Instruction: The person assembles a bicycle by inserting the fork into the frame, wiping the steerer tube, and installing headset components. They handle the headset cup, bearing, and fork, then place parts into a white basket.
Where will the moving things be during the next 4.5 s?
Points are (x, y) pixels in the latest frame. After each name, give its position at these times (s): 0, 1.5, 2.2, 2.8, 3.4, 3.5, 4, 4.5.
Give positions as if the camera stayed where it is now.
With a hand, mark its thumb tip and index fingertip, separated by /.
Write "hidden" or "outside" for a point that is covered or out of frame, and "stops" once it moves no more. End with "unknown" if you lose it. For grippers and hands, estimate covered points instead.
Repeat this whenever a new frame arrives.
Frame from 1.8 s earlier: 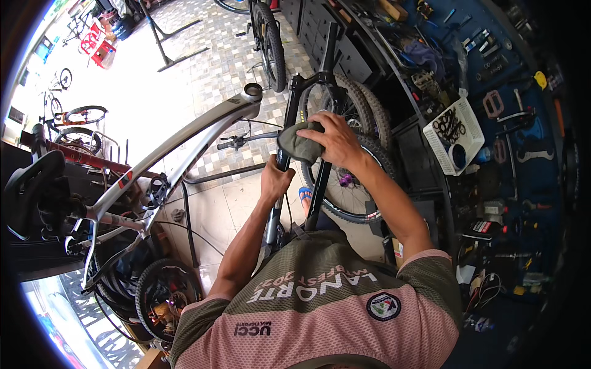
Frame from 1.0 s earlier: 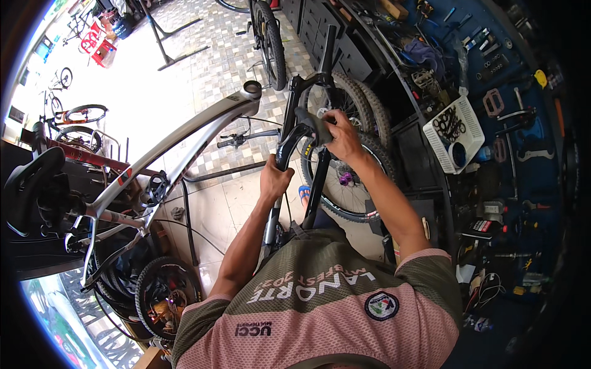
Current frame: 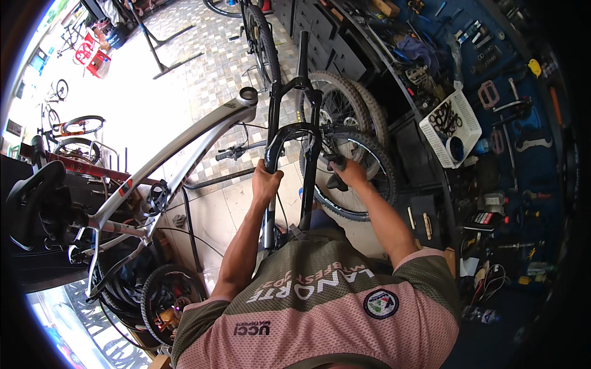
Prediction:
black suspension fork: (295, 132) (291, 133) (291, 138) (290, 136) (290, 137) (288, 135) (297, 139) (295, 146)
olive green rag: (336, 173) (311, 126) (302, 132) (313, 132) (296, 154) (291, 156) (290, 159) (288, 153)
left hand: (279, 173)/(270, 171) (280, 172)/(269, 171) (281, 176)/(270, 172) (282, 175)/(271, 172) (283, 171)/(270, 171) (282, 172)/(269, 171) (291, 173)/(279, 166) (298, 176)/(263, 157)
right hand: (331, 167)/(337, 163) (304, 140)/(311, 125) (299, 145)/(308, 131) (308, 132)/(311, 127) (292, 175)/(277, 166) (295, 173)/(278, 167) (311, 173)/(285, 160) (310, 159)/(282, 145)

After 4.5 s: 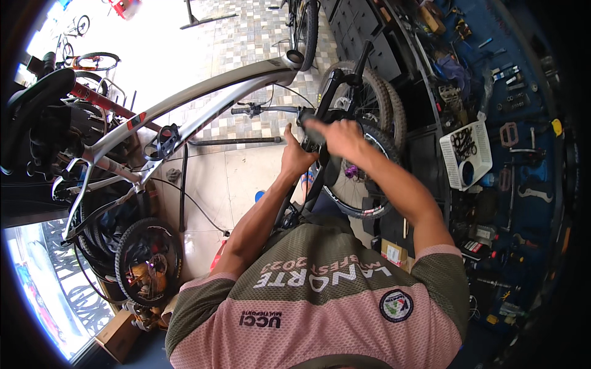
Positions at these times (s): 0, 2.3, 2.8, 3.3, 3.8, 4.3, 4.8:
black suspension fork: (321, 125) (321, 121) (321, 117) (320, 115) (320, 116) (322, 115) (330, 113)
olive green rag: (314, 129) (339, 135) (338, 133) (331, 129) (331, 130) (335, 132) (342, 128)
left hand: (317, 155)/(286, 127) (305, 157)/(295, 149) (304, 154)/(294, 147) (304, 153)/(294, 146) (304, 152)/(294, 146) (307, 153)/(296, 146) (312, 149)/(302, 143)
right hand: (334, 141)/(309, 120) (336, 121)/(348, 117) (347, 131)/(344, 119) (338, 120)/(346, 115) (337, 117)/(345, 111) (339, 119)/(347, 114) (344, 116)/(351, 110)

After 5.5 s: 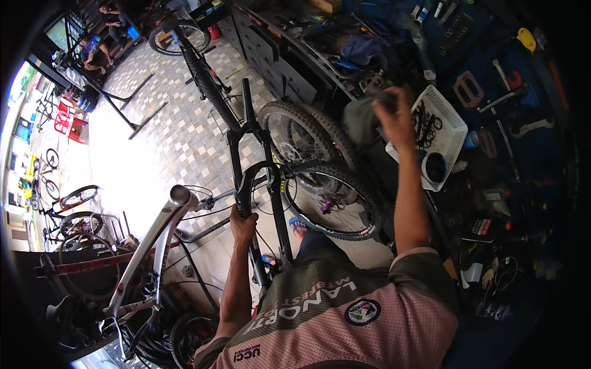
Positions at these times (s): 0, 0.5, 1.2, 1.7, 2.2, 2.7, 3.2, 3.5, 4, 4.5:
black suspension fork: (259, 170) (258, 184) (219, 248) (206, 265) (203, 266) (203, 270) (195, 281) (199, 276) (183, 273) (182, 273)
left hand: (255, 214)/(247, 212) (250, 227)/(241, 219) (226, 274)/(213, 261) (202, 291)/(195, 279) (196, 286)/(199, 285) (204, 285)/(209, 283) (175, 242)/(170, 230) (173, 220)/(169, 214) (152, 217)/(146, 211) (135, 231)/(142, 232)
right hand: (374, 102)/(382, 92) (291, 157)/(293, 135) (216, 244)/(220, 242) (206, 257)/(213, 257) (205, 257)/(214, 257) (205, 262)/(212, 261) (204, 278)/(203, 274) (207, 275)/(205, 268) (316, 129)/(329, 106) (388, 47)/(392, 56)

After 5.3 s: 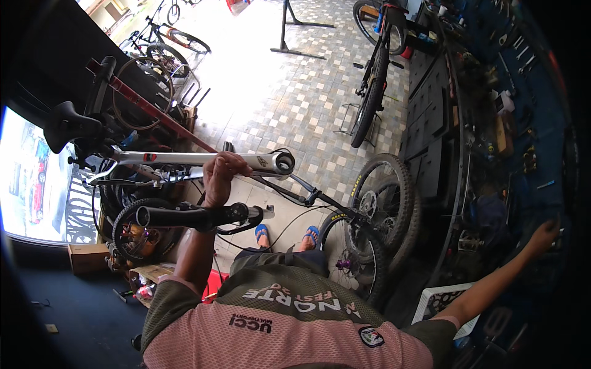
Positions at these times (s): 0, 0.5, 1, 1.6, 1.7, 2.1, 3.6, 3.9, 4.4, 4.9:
black suspension fork: (222, 218) (213, 218) (215, 226) (212, 218) (208, 218) (207, 217) (226, 227) (234, 230) stops
dark blue-grey cloth: (457, 216) (406, 215) (261, 209) (261, 203) (255, 201) (254, 210) (265, 197) (270, 201) (280, 194) (275, 201)
left hand: (216, 158)/(239, 164) (248, 189)/(271, 192) (254, 206)/(273, 203) (264, 199)/(276, 197) (248, 190)/(270, 191) (250, 194)/(270, 184) (277, 198)/(292, 186) (281, 213)/(289, 195) (286, 210)/(297, 193) (278, 195)/(281, 173)
right hand: (552, 219)/(558, 217) (424, 189)/(431, 188) (231, 213)/(246, 182) (272, 223)/(291, 215) (262, 230)/(280, 220) (258, 203)/(268, 192) (287, 177)/(318, 165) (273, 197)/(276, 169) (254, 202)/(290, 168) (254, 226)/(281, 176)

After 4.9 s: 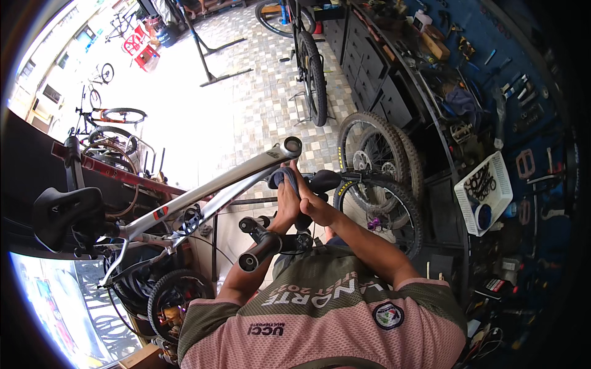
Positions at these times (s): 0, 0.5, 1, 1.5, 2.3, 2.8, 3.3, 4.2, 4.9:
dark blue-grey cloth: (301, 185) (300, 197) (303, 188) (296, 189) (291, 186) (295, 193) (296, 182) (299, 198) (295, 192)
left hand: (296, 183)/(286, 165) (287, 174)/(302, 182) (308, 191)/(309, 177) (293, 181)/(299, 177) (293, 184)/(282, 165) (299, 189)/(290, 171) (291, 181)/(286, 174) (313, 194)/(310, 181) (308, 191)/(302, 170)
right hand: (306, 206)/(294, 160) (329, 209)/(298, 185) (319, 162)/(297, 169) (298, 210)/(298, 180) (279, 216)/(285, 156) (306, 210)/(273, 178) (281, 217)/(294, 166) (298, 183)/(293, 160) (278, 211)/(281, 186)

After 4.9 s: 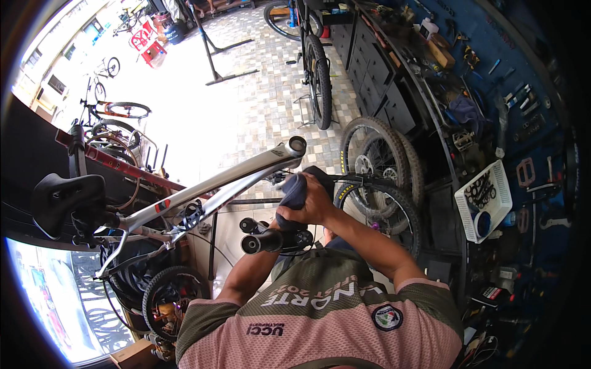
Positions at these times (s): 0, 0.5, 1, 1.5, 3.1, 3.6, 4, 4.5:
dark blue-grey cloth: (297, 192) (298, 206) (287, 189) (279, 193) (286, 199) stops
left hand: (310, 191)/(305, 171) (305, 192)/(304, 180) (301, 189)/(299, 175) (298, 185)/(289, 166) (307, 196)/(307, 181) (307, 197)/(303, 181) (312, 202)/(312, 189) (314, 202)/(314, 190)
right hand: (280, 210)/(284, 185) (293, 180)/(284, 176) (284, 222)/(280, 160) (343, 181)/(288, 167) (325, 196)/(312, 151) (332, 189)/(309, 150) (316, 198)/(304, 152) (314, 195)/(304, 149)

